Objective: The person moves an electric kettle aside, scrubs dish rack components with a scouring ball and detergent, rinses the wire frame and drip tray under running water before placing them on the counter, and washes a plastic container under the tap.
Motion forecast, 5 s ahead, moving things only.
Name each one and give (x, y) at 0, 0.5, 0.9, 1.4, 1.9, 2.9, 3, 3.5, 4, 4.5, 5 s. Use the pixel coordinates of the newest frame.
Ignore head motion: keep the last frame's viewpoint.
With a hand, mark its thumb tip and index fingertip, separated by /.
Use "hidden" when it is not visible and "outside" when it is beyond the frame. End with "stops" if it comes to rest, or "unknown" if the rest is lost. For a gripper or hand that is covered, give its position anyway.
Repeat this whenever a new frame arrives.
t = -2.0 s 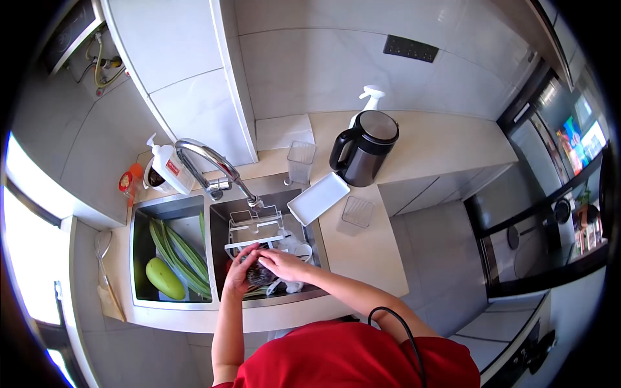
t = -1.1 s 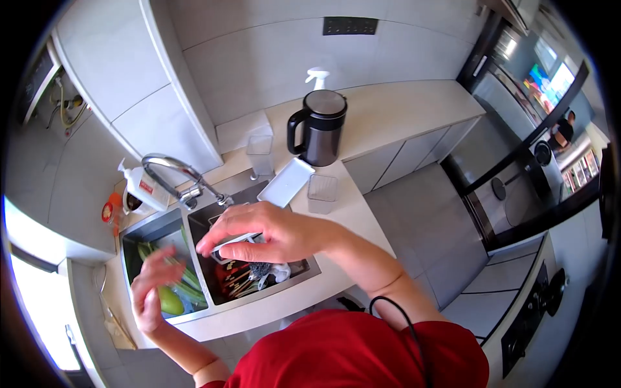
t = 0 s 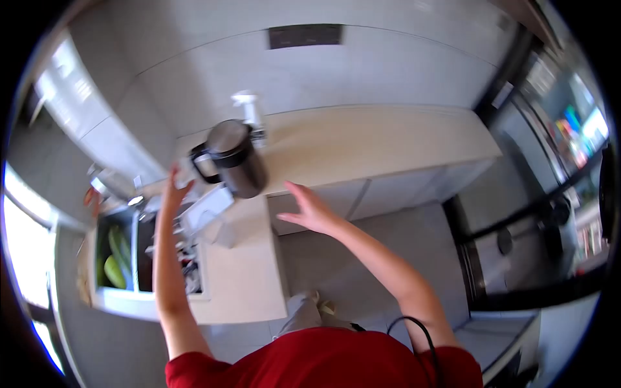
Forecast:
steel and black electric kettle: (234, 159) (232, 156) (234, 149) (334, 119) (455, 123) (469, 105) stops
left hand: (191, 182)/(175, 164) (199, 164)/(197, 152) (209, 162)/(204, 150) (309, 117)/(307, 106) (446, 111)/(445, 107) (468, 98)/(467, 96) (468, 98)/(468, 96) (470, 98)/(463, 87) (432, 210)/(430, 212) (394, 260)/(391, 261) (267, 259)/(264, 262)
right hand: (280, 216)/(287, 181) (250, 163)/(263, 120) (248, 151)/(259, 116) (361, 124)/(372, 95) (475, 126)/(478, 108) (486, 106)/(481, 94) (486, 105)/(481, 93) (482, 107)/(481, 99) (462, 123)/(461, 124) (401, 161)/(401, 163) (284, 159)/(284, 161)

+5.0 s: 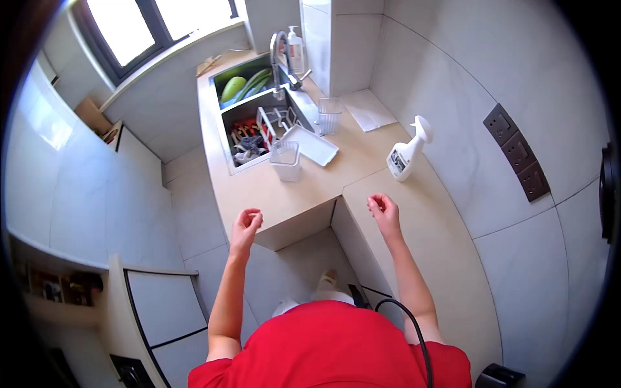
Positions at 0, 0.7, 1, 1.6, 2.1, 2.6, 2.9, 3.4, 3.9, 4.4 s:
white spray bottle: (408, 152) (403, 153) (406, 155) (387, 145) (341, 160) (320, 163) stops
steel wool scouring ball: (248, 145) (248, 145) (248, 145) (248, 145) (248, 145) (248, 145) (248, 145) (248, 145) (251, 142) (250, 132)
left hand: (261, 214)/(260, 212) (276, 151)/(272, 142) (274, 152)/(275, 145) (268, 155)/(267, 148) (262, 164)/(264, 161) (240, 172)/(245, 171) (216, 171)/(221, 170) (228, 157)/(230, 155) (242, 155)/(243, 157) (231, 128)/(235, 127)
right hand: (370, 200)/(370, 200) (403, 127)/(425, 114) (414, 133)/(429, 122) (391, 121)/(402, 109) (337, 135)/(346, 121) (314, 141)/(323, 129) (313, 144)/(325, 127) (233, 151)/(236, 147) (246, 151)/(251, 140) (243, 127)/(247, 128)

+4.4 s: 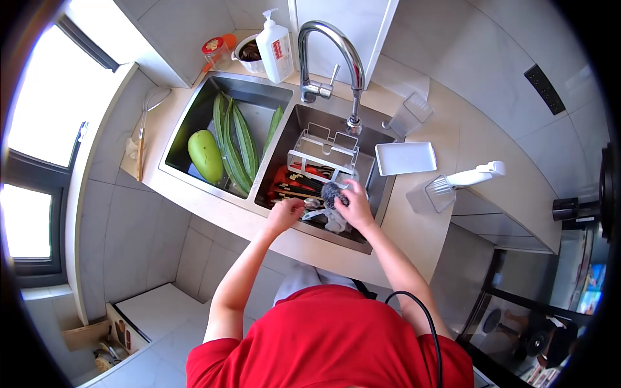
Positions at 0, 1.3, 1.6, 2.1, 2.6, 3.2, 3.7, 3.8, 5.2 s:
steel wool scouring ball: (334, 194) (290, 150) (280, 127) (283, 54) (281, 61) (274, 44) (274, 45) (273, 45) (340, 171)
left hand: (303, 210)/(303, 203) (239, 105)/(245, 104) (236, 63)/(241, 69) (267, 50)/(261, 30) (264, 43)/(274, 28) (250, 24)/(265, 8) (252, 32)/(269, 13) (253, 31)/(268, 14) (316, 168)/(313, 163)
right hand: (338, 198)/(344, 196) (278, 139)/(283, 138) (273, 112)/(279, 112) (288, 39)/(281, 40) (291, 42)/(282, 44) (273, 29)/(276, 27) (274, 30)/(275, 28) (273, 31)/(275, 28) (334, 173)/(336, 166)

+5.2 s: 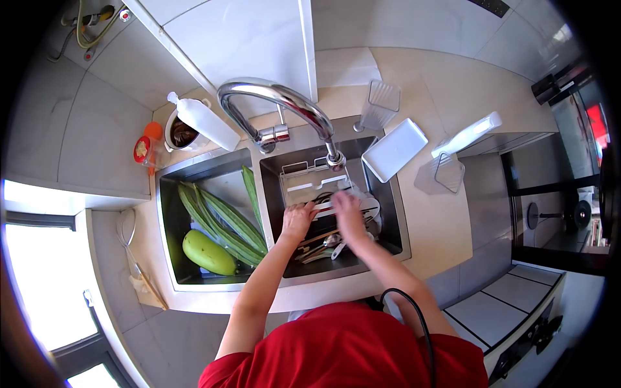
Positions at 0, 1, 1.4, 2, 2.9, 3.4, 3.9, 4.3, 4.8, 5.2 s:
steel wool scouring ball: (340, 199) (351, 197) (372, 206) (353, 199) (366, 211) (353, 222) (347, 216) (342, 203) (338, 222) (339, 201)
white wire rack frame: (320, 192) (315, 193) (328, 201) (324, 225) (325, 223) (314, 223) (306, 221) stops
left hand: (317, 212)/(311, 208) (306, 216)/(302, 213) (318, 198)/(314, 193) (321, 212)/(317, 211) (309, 212)/(311, 208) (339, 219)/(333, 227) (328, 219)/(320, 226) (325, 219)/(319, 224) (321, 218)/(319, 228) (323, 213)/(321, 225)
right hand: (337, 208)/(335, 198) (347, 213)/(348, 195) (375, 208)/(378, 193) (355, 210)/(351, 192) (367, 212)/(367, 205) (353, 224)/(355, 222) (349, 228)/(342, 220) (347, 213)/(341, 202) (339, 233)/(333, 225) (344, 212)/(340, 202)

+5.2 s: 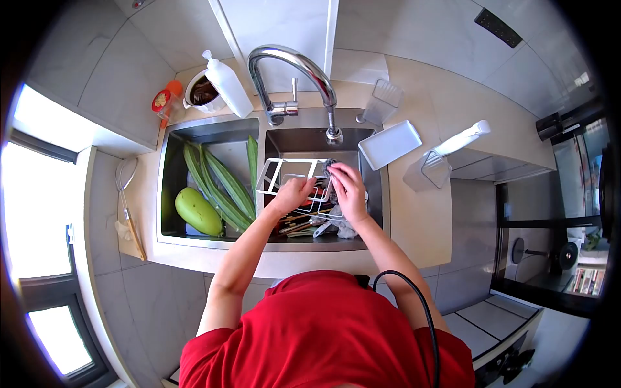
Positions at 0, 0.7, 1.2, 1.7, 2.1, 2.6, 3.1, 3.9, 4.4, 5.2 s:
steel wool scouring ball: (331, 168) (327, 172) (327, 154) (330, 169) (297, 169) (306, 161) (314, 182) (337, 193) (322, 165) (323, 229)
white wire rack frame: (298, 185) (301, 187) (307, 190) (318, 198) (307, 201) (307, 204) (308, 195) (315, 188) (330, 176) (314, 190)
left hand: (315, 179)/(311, 193) (309, 179)/(309, 193) (308, 181)/(308, 195) (300, 171)/(298, 170) (292, 191)/(298, 181) (290, 193)/(299, 184) (291, 180)/(297, 174) (294, 173)/(300, 168) (300, 170)/(292, 161) (282, 180)/(285, 181)
right hand: (334, 178)/(332, 168) (325, 187)/(322, 179) (329, 165)/(328, 156) (326, 168)/(326, 161) (301, 186)/(297, 178) (302, 180)/(297, 173) (315, 199)/(311, 190) (335, 209)/(333, 203) (322, 173)/(319, 162) (321, 222)/(319, 220)

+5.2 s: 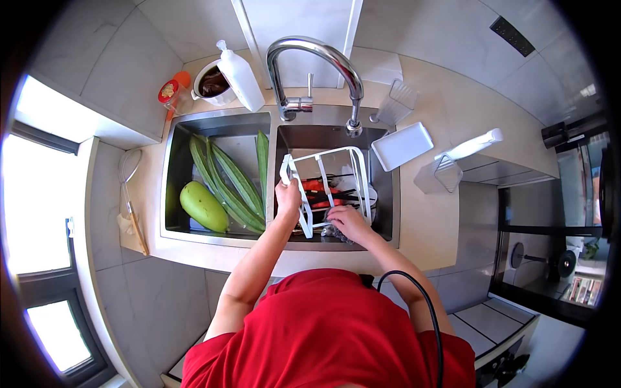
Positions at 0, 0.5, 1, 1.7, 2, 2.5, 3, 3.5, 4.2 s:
steel wool scouring ball: (335, 229) (317, 204) (332, 207) (351, 206) (361, 211) (363, 210) (371, 183) (333, 172) (328, 179)
white wire rack frame: (327, 189) (325, 176) (309, 158) (324, 181) (326, 177) (325, 181) (324, 192) (323, 203) (323, 204)
left hand: (295, 178)/(298, 180) (290, 175)/(292, 165) (276, 166)/(276, 165) (316, 197)/(316, 165) (283, 172)/(291, 167) (285, 161)/(291, 169) (291, 162)/(298, 171) (298, 168)/(304, 174) (303, 169)/(307, 177)
right hand: (333, 222)/(331, 220) (318, 200)/(315, 193) (332, 219)/(328, 213) (355, 188)/(346, 188) (368, 196)/(359, 194) (361, 191)/(357, 194) (374, 179)/(370, 164) (332, 176)/(332, 173) (325, 183)/(323, 177)

